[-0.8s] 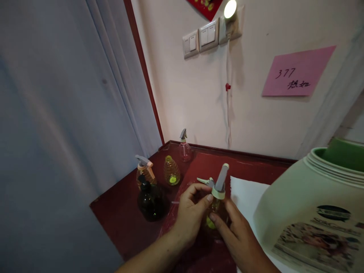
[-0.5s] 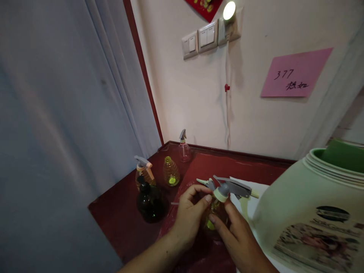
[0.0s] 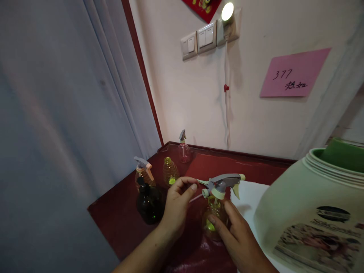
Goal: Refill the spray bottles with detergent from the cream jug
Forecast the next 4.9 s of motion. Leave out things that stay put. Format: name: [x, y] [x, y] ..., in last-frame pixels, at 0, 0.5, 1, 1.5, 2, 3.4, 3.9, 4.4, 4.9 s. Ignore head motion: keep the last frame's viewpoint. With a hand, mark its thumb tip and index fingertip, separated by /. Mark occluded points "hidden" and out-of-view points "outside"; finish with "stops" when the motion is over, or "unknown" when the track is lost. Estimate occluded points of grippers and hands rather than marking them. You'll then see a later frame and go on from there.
grey spray head with yellow trigger: [224, 183] [226, 183] [175, 129] [160, 129] [170, 131] [169, 147] [167, 150] [168, 150] [165, 152]
left hand: [198, 184]/[196, 183] [228, 198]/[227, 187] [181, 139]/[177, 135] [167, 133]/[163, 130] [175, 137]/[171, 135] [171, 148]/[167, 150] [168, 154]/[164, 156] [171, 157]/[166, 153] [204, 174]/[206, 174]
right hand: [212, 214]/[209, 201] [212, 215]/[211, 196] [211, 214]/[209, 194] [211, 214]/[209, 194] [210, 215]/[208, 195] [209, 215]/[207, 194] [210, 216]/[207, 195] [209, 216]/[207, 195] [213, 214]/[211, 192]

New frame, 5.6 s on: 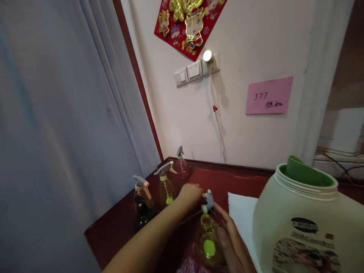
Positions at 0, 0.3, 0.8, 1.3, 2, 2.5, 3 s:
grey spray head with pale green trigger: [209, 200] [206, 183] [206, 162] [208, 164] [187, 162] [203, 174] [205, 189]
left hand: [201, 198]/[199, 194] [193, 181]/[192, 182] [188, 164]/[190, 161] [187, 166]/[189, 162] [175, 170]/[176, 168] [196, 172]/[193, 172] [199, 184]/[196, 189]
right hand: [221, 225]/[216, 206] [222, 224]/[220, 201] [235, 212]/[243, 183] [229, 208]/[236, 180] [244, 229]/[245, 192] unknown

